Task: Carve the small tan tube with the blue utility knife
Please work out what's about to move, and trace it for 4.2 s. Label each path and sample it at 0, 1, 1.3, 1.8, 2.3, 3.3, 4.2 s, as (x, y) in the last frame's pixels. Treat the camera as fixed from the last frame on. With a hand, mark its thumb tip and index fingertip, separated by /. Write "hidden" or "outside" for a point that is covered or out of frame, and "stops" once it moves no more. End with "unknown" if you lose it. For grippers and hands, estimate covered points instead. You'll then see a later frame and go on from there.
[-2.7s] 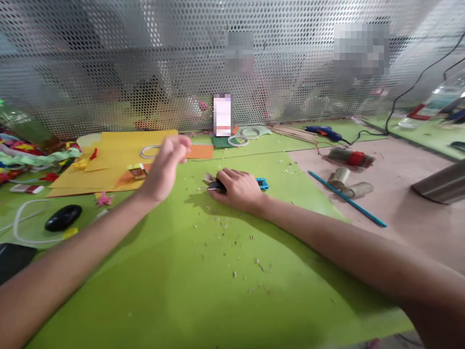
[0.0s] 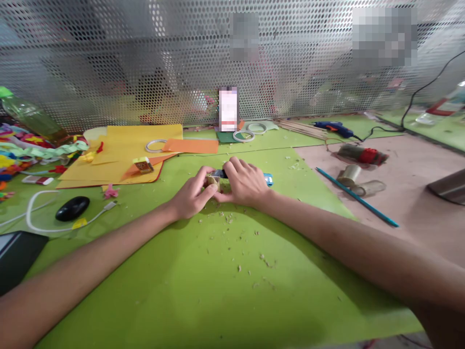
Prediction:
small tan tube: (211, 183) (206, 178) (200, 184) (204, 192) (207, 195) (206, 191) (205, 191)
left hand: (218, 186)/(218, 177) (207, 175)/(213, 169) (200, 172)/(210, 169) (205, 167)/(211, 183) (207, 172)/(213, 192) (204, 172)/(211, 188) (204, 170)/(210, 187)
right hand: (212, 190)/(224, 173) (212, 185)/(227, 171) (215, 181)/(225, 170) (212, 200)/(225, 180) (212, 205)/(222, 181) (211, 201)/(224, 183) (211, 199)/(224, 183)

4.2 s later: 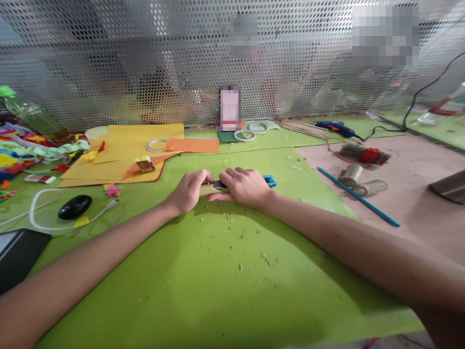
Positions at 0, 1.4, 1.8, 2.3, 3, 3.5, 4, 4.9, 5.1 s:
small tan tube: (207, 190) (208, 190) (208, 190) (209, 193) (210, 199) (208, 197) (208, 182) (210, 180) (207, 177)
left hand: (206, 169)/(212, 186) (207, 169)/(212, 186) (207, 169)/(211, 188) (209, 170)/(210, 192) (214, 175)/(208, 199) (213, 174)/(212, 197) (206, 167)/(214, 178) (213, 181)/(218, 178) (210, 179)/(212, 174)
right hand: (212, 198)/(225, 182) (212, 198)/(226, 183) (211, 198)/(225, 179) (212, 202)/(221, 181) (214, 217)/(219, 187) (213, 210)/(220, 189) (213, 190)/(227, 174) (214, 188)/(230, 173) (216, 184)/(228, 170)

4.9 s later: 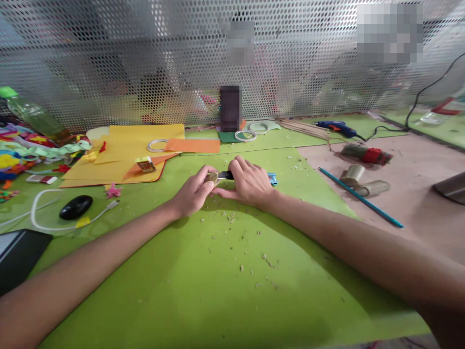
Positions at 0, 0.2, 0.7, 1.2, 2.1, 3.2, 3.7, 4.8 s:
small tan tube: (211, 180) (208, 178) (207, 179) (209, 180) (214, 187) stops
left hand: (214, 181)/(218, 178) (211, 180)/(213, 174) (203, 173)/(208, 167) (211, 185)/(212, 175) (226, 199)/(220, 180) (226, 196)/(218, 179) (226, 197)/(219, 183) (226, 196)/(217, 184)
right hand: (215, 188)/(230, 173) (216, 185)/(229, 171) (221, 182)/(223, 175) (223, 189)/(226, 180) (225, 193)/(231, 187) stops

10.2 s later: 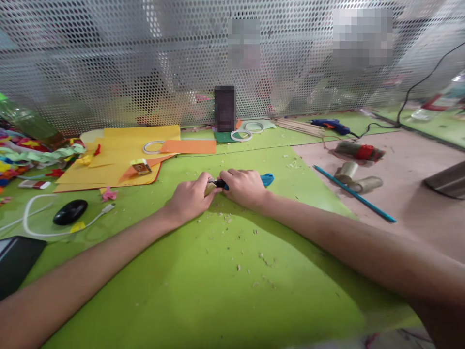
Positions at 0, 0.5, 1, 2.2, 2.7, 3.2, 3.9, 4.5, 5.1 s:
small tan tube: (210, 187) (209, 187) (209, 187) (208, 186) (198, 186) (199, 187) (210, 188) stops
left hand: (217, 189)/(211, 184) (219, 190)/(213, 184) (218, 189)/(210, 183) (221, 193)/(214, 181) (201, 171)/(211, 177) (203, 173)/(211, 178) (223, 196)/(215, 182) stops

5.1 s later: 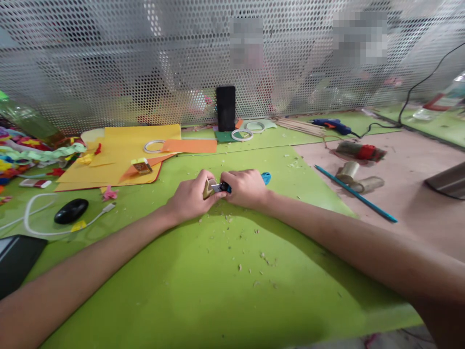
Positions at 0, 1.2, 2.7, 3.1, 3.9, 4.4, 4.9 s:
blue utility knife: (242, 182) (244, 181) (249, 198) (244, 184) stops
left hand: (221, 194)/(212, 183) (219, 194)/(213, 183) (216, 191)/(211, 173) (222, 193)/(213, 179) (225, 202)/(224, 178) (229, 207)/(218, 193) (229, 210)/(220, 192)
right hand: (220, 189)/(225, 183) (224, 184)/(225, 179) (224, 180)/(229, 179) (221, 187)/(232, 174) (223, 191)/(235, 176) (221, 198)/(231, 178) (219, 198)/(228, 179)

